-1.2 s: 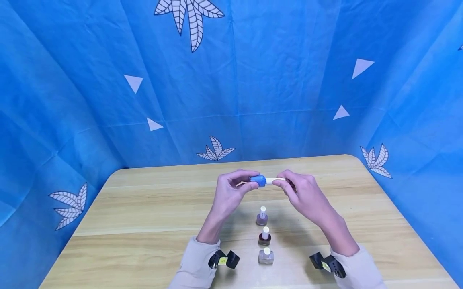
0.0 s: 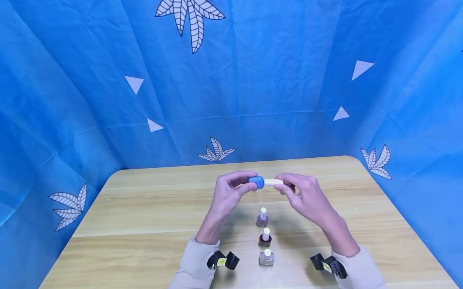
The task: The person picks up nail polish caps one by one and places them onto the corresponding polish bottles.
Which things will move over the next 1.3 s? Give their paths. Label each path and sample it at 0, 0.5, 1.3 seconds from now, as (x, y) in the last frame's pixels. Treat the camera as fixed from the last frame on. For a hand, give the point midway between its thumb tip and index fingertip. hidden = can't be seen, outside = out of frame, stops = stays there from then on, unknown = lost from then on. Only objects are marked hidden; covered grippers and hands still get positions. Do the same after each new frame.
blue nail polish bottle: (257, 182) (257, 182) (261, 193)
left hand: (255, 180) (254, 181) (258, 195)

